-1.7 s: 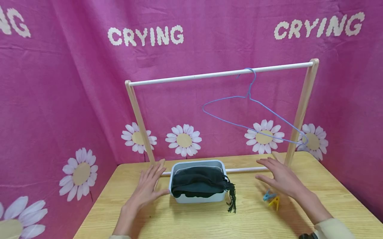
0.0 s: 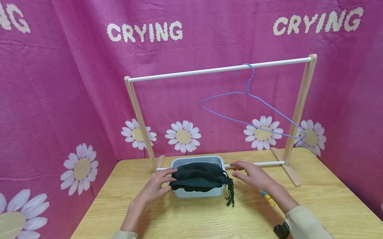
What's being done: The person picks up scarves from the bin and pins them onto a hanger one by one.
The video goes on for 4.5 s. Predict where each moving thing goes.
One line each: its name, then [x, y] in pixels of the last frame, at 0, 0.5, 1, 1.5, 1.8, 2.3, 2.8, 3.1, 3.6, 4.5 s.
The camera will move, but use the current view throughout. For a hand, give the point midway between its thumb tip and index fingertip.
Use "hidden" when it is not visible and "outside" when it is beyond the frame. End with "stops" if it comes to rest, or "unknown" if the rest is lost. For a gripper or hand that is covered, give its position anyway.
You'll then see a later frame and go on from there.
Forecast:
dark green fringed scarf: [199, 177] [199, 177] [201, 176] [199, 176] [196, 172] [199, 174] [199, 175] [199, 174] [196, 167] [197, 174]
left hand: [178, 182] [177, 177] [184, 176] [186, 174] [182, 162] [184, 159] [184, 172] [185, 173] [180, 152] [184, 164]

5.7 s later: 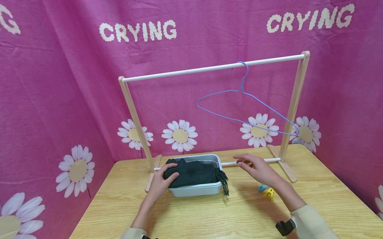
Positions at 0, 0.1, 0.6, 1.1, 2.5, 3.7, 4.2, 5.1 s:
blue wire hanger: [244, 107] [244, 107] [244, 107] [244, 107] [244, 107] [243, 104] [243, 98] [222, 119]
right hand: [236, 159] [237, 158] [244, 150] [254, 142] [279, 125] [276, 124] [277, 121] [262, 139]

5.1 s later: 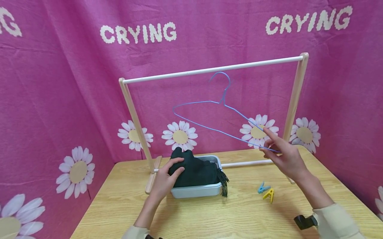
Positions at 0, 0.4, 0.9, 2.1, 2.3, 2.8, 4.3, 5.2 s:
dark green fringed scarf: [196, 171] [195, 167] [196, 160] [202, 161] [200, 161] [205, 167] [208, 170] [198, 154]
blue wire hanger: [222, 119] [218, 124] [213, 129] [199, 137] [197, 142] [196, 145] [195, 147] [196, 140]
left hand: [186, 161] [186, 156] [186, 142] [193, 130] [192, 130] [198, 137] [200, 139] [173, 111]
right hand: [262, 140] [258, 146] [253, 148] [244, 154] [241, 158] [242, 158] [241, 152] [245, 154]

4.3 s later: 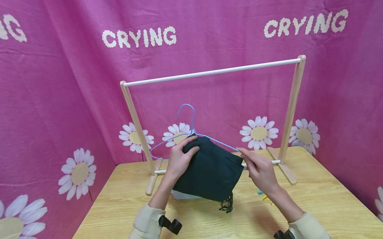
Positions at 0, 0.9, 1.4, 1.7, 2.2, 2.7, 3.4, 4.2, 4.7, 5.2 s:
dark green fringed scarf: [208, 171] [198, 155] [205, 181] [205, 185] [207, 187] [213, 190] [218, 188] [216, 188] [218, 190] [218, 192]
blue wire hanger: [194, 149] [196, 142] [201, 142] [199, 143] [200, 142] [197, 146] [203, 144] [204, 144] [205, 147] [203, 151]
left hand: [200, 140] [173, 112] [190, 136] [189, 142] [202, 160] [210, 167] [194, 167] [178, 151] [168, 156] [169, 161]
right hand: [240, 152] [244, 154] [257, 146] [255, 146] [256, 146] [252, 148] [260, 146] [260, 146] [262, 146] [258, 148]

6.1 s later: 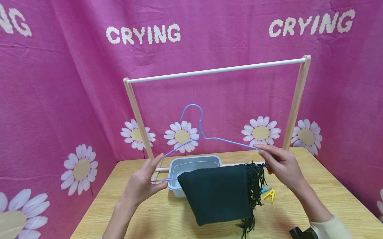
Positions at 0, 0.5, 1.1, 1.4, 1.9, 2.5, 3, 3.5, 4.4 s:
dark green fringed scarf: [220, 194] [220, 192] [217, 191] [218, 193] [218, 192] [214, 189] [213, 191] stops
right hand: [257, 150] [257, 149] [259, 148] [258, 148] [260, 149] [265, 167] [264, 179] [268, 188] [267, 196]

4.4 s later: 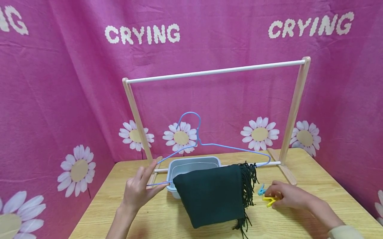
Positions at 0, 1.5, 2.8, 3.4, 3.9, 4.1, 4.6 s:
blue wire hanger: [201, 159] [200, 157] [203, 154] [203, 153] [209, 156] stops
yellow clothespin: [270, 200] [272, 170] [248, 154] [247, 156] [244, 161] [247, 159] [251, 158]
right hand: [266, 198] [269, 167] [249, 153] [248, 154] [245, 158] [248, 155] [250, 153]

